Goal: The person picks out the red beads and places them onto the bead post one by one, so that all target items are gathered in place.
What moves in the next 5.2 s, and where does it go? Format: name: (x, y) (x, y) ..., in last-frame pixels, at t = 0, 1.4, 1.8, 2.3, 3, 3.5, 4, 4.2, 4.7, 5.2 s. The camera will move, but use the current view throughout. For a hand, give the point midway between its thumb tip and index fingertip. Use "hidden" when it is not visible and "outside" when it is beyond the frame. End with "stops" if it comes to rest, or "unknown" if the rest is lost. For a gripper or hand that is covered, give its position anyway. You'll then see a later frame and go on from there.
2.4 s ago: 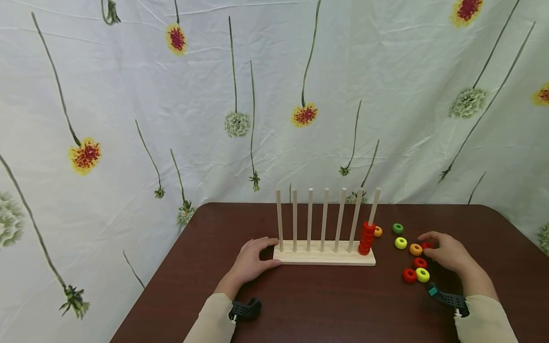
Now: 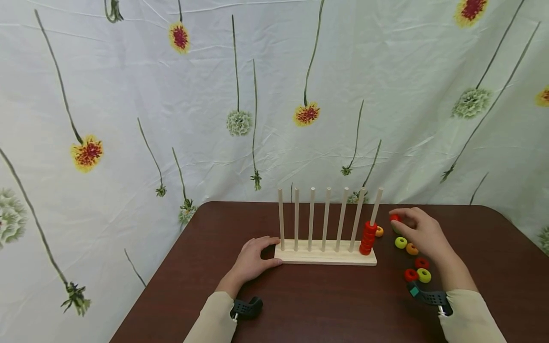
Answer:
red bead: (395, 218) (390, 196) (389, 190) (388, 186) (379, 193) (376, 202) (374, 207) (373, 209) (371, 216) (370, 220)
right hand: (378, 217) (377, 199) (375, 196) (373, 195) (365, 198) (363, 203) (359, 209) (358, 211) (357, 216) (356, 222)

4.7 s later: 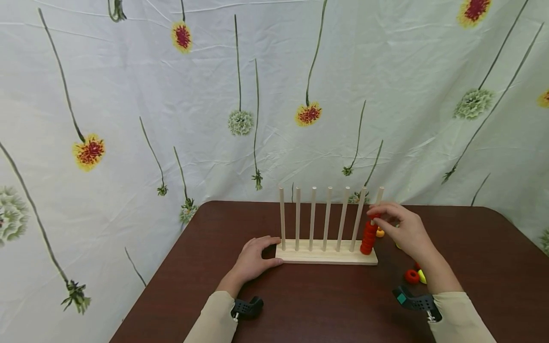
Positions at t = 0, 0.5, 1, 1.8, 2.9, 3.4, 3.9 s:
right hand: (359, 217) (357, 222) (357, 221) (371, 221) (364, 242) (363, 247) (368, 254)

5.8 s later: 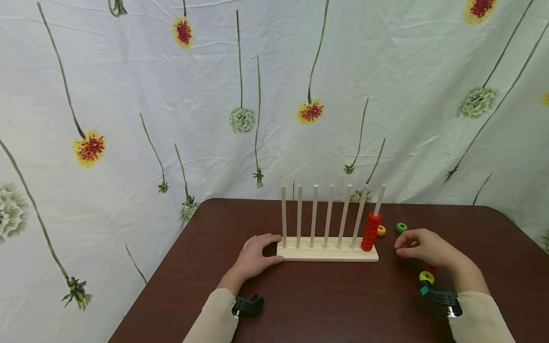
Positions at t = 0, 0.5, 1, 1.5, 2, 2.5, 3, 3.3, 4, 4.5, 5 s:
red bead: (402, 246) (395, 228) (392, 210) (396, 194) (392, 187) (388, 184) (384, 184) (384, 186) (377, 203) (375, 209) (375, 210)
right hand: (383, 251) (377, 229) (376, 210) (382, 194) (375, 194) (368, 194) (367, 195) (370, 195) (368, 208) (368, 213) (368, 215)

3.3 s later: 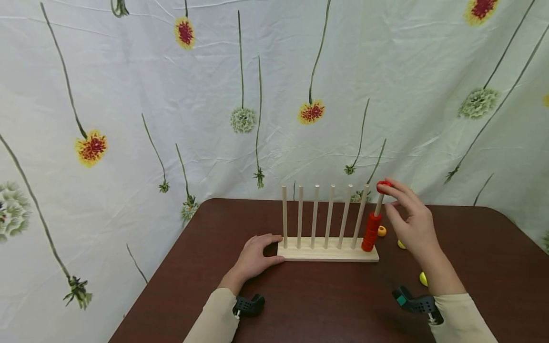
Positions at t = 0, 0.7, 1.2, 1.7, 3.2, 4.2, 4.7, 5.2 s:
red bead: (384, 187) (377, 203) (376, 210) stops
right hand: (371, 195) (369, 208) (369, 214) (368, 215) (380, 228) (378, 239) (380, 245) (385, 250)

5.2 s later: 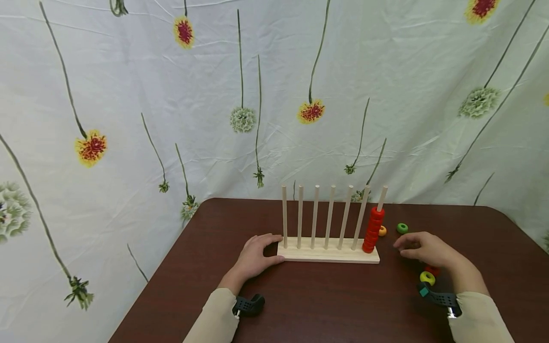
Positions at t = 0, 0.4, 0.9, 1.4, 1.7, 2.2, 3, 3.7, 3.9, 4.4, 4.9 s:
red bead: (432, 271) (432, 271) (432, 271) (412, 258) (409, 256) (401, 240) (396, 205) (396, 189) (393, 188) (389, 185) (385, 186)
right hand: (386, 250) (397, 250) (403, 255) (395, 256) (394, 255) (385, 238) (382, 204) (386, 192) (382, 193) (375, 192) (373, 192)

